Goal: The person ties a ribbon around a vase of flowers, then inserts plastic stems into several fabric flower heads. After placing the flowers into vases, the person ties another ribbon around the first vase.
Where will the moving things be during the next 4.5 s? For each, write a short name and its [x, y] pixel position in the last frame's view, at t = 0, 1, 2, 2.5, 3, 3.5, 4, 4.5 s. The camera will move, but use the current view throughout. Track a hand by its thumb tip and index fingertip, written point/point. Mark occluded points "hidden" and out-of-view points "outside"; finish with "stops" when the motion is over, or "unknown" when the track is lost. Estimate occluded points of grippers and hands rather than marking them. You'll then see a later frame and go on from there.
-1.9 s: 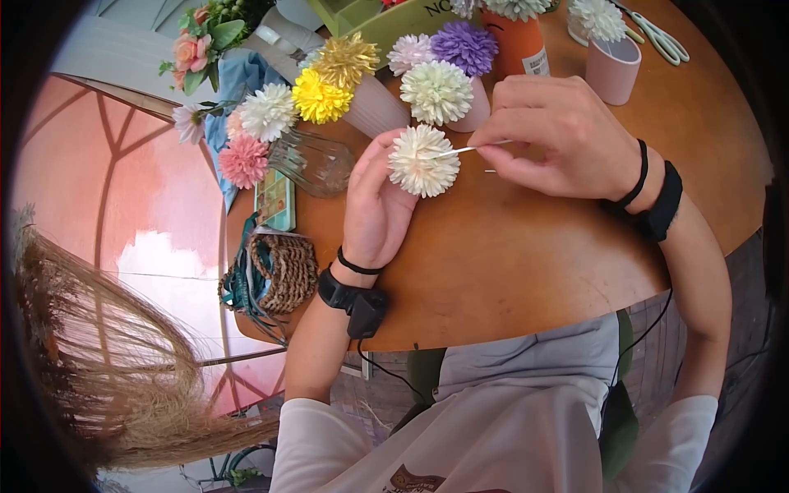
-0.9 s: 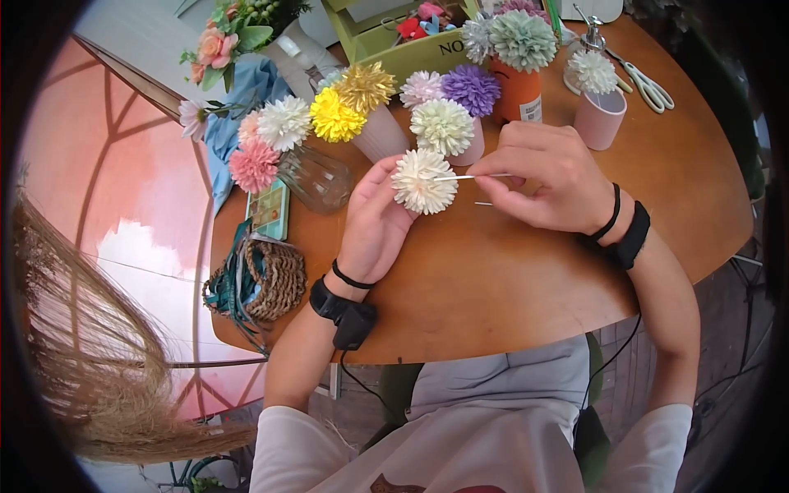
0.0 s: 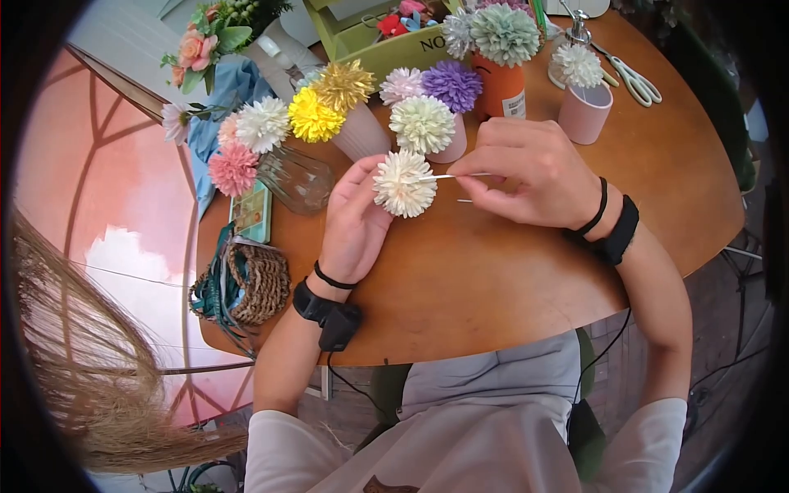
cream fabric flower head: [404, 184] [412, 179] [413, 186] [415, 124] [418, 148] [427, 144] [431, 141] [437, 143]
white plastic stem: [450, 176] [444, 172] [445, 176] [458, 183] [445, 214] [441, 208] [439, 201] [440, 201]
left hand: [374, 175]/[390, 155] [381, 174]/[386, 157] [381, 171]/[397, 158] [405, 186]/[427, 179] [445, 222]/[456, 218] [436, 210]/[451, 205] stops
right hand: [471, 177]/[466, 172] [468, 178]/[469, 172] [466, 177]/[471, 173] [453, 164]/[448, 171] [441, 206]/[439, 205] [446, 186]/[432, 186] [445, 189]/[430, 185] [446, 185]/[440, 182]

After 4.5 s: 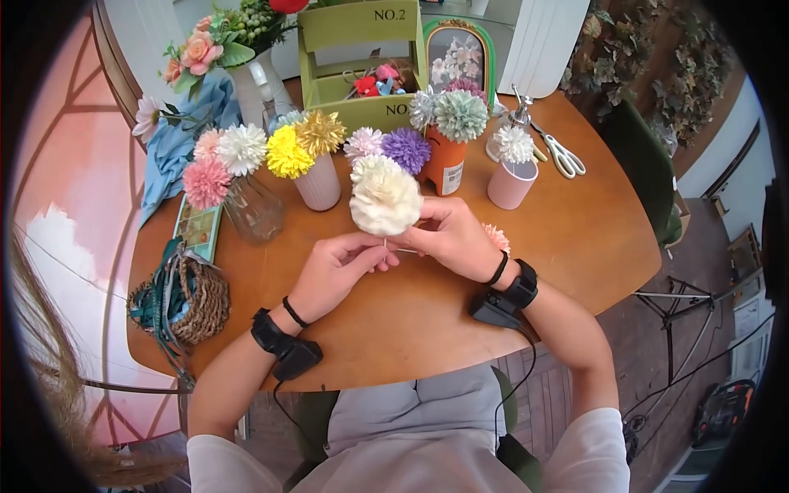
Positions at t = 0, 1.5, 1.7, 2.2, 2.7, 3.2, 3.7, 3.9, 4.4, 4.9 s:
cream fabric flower head: [385, 197] [576, 127] [557, 141] [538, 156] stops
white plastic stem: [408, 251] [408, 251] [408, 251] [408, 251] [410, 255] [399, 252] [421, 224] [485, 215] [449, 242] [404, 230]
peach fabric flower head: [494, 239] [494, 239] [494, 239] [494, 239] [494, 239] [494, 239] [494, 239] [494, 239] [435, 250] [395, 242]
left hand: [380, 249]/[393, 250] [372, 238]/[385, 239] [371, 238]/[384, 240] [372, 240]/[386, 240] [370, 239]/[385, 236] [370, 240]/[384, 238] [369, 240]/[383, 240] [369, 239]/[383, 239] [391, 290]/[396, 234] [373, 247]/[383, 229]
right hand: [394, 232]/[388, 229] [588, 129]/[588, 123] [566, 141]/[569, 139] [530, 164]/[538, 144] [425, 259]/[437, 252] [420, 251]/[427, 248] [443, 238]/[443, 229] [492, 224]/[494, 217] [438, 254]/[451, 247] [416, 228]/[415, 237]

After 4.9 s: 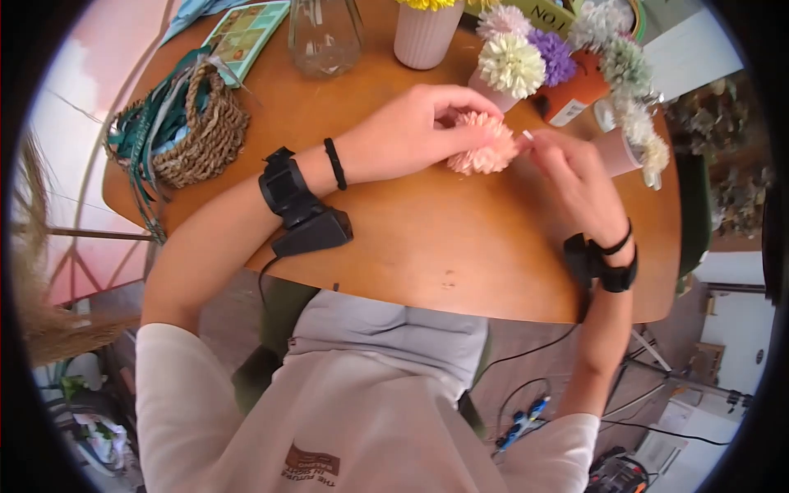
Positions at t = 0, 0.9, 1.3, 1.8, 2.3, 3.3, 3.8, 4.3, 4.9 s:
white plastic stem: [529, 137] [526, 145] [519, 149] hidden hidden hidden hidden [494, 165] [514, 133]
peach fabric flower head: [482, 143] [478, 129] [479, 129] [502, 127] [496, 128] [487, 109] [492, 120] [537, 119] [562, 96]
left hand: [485, 136]/[496, 122] [482, 109]/[487, 99] [482, 112]/[485, 98] [478, 112]/[483, 85] [473, 112]/[481, 86] [451, 82]/[456, 64] [446, 74]/[466, 85] [492, 159]/[498, 170] [497, 149]/[497, 159]
right hand: [540, 143]/[525, 151] [537, 156]/[524, 157] [533, 160]/[520, 157] [547, 161]/[537, 177] [535, 159]/[520, 159] [546, 155]/[522, 163] [541, 152]/[529, 142] [528, 147]/[513, 151] [524, 142]/[511, 132]

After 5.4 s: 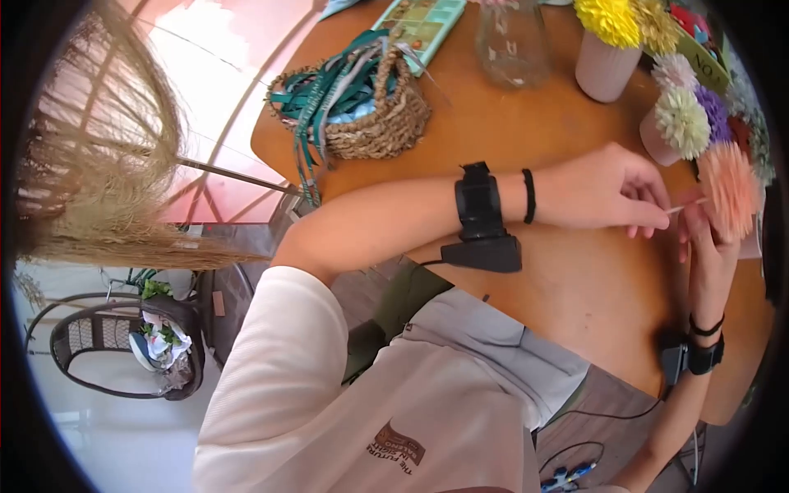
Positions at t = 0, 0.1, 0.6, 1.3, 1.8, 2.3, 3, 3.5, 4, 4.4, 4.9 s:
white plastic stem: [684, 206] [677, 206] [672, 209] [703, 216] hidden hidden hidden hidden hidden hidden hidden
peach fabric flower head: [729, 190] [730, 183] [701, 179] [756, 205] hidden hidden hidden hidden hidden hidden hidden
left hand: [662, 222]/[658, 225] [658, 225]/[658, 220] [652, 216]/[651, 225] [656, 216]/[654, 222] [656, 210]/[658, 210] [652, 203]/[654, 207] [657, 192]/[623, 207] [644, 200]/[608, 205] [654, 129]/[614, 172] [561, 29]/[573, 68] [527, 35]/outside

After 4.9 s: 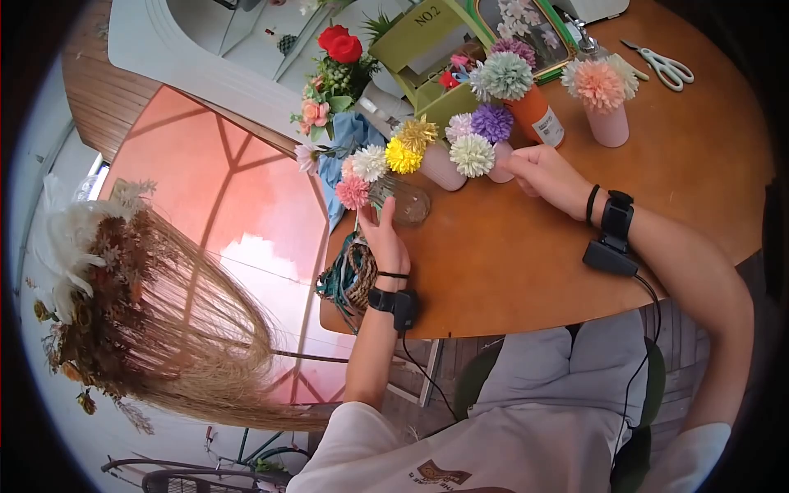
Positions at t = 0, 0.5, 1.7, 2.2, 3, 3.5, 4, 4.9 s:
clear glass vase with pink and white flowers: [404, 201] [404, 199] [499, 210] stops
teal ribbon: hidden hidden hidden hidden [338, 265] [284, 228] [254, 212] [349, 117]
left hand: [388, 202]/[366, 194] [393, 185]/[377, 175] [493, 204]/[482, 169] [489, 233]/[464, 183] [335, 262]/[331, 260] [275, 229]/[276, 227] [218, 206]/[226, 192] [310, 139]/[318, 134]
right hand: [501, 160]/[519, 185] [507, 145]/[521, 172] [514, 133]/[533, 156] [519, 134]/[528, 151] [525, 135]/[539, 152] [519, 142]/[530, 156] [520, 135]/[526, 152] [403, 119]/[409, 127]

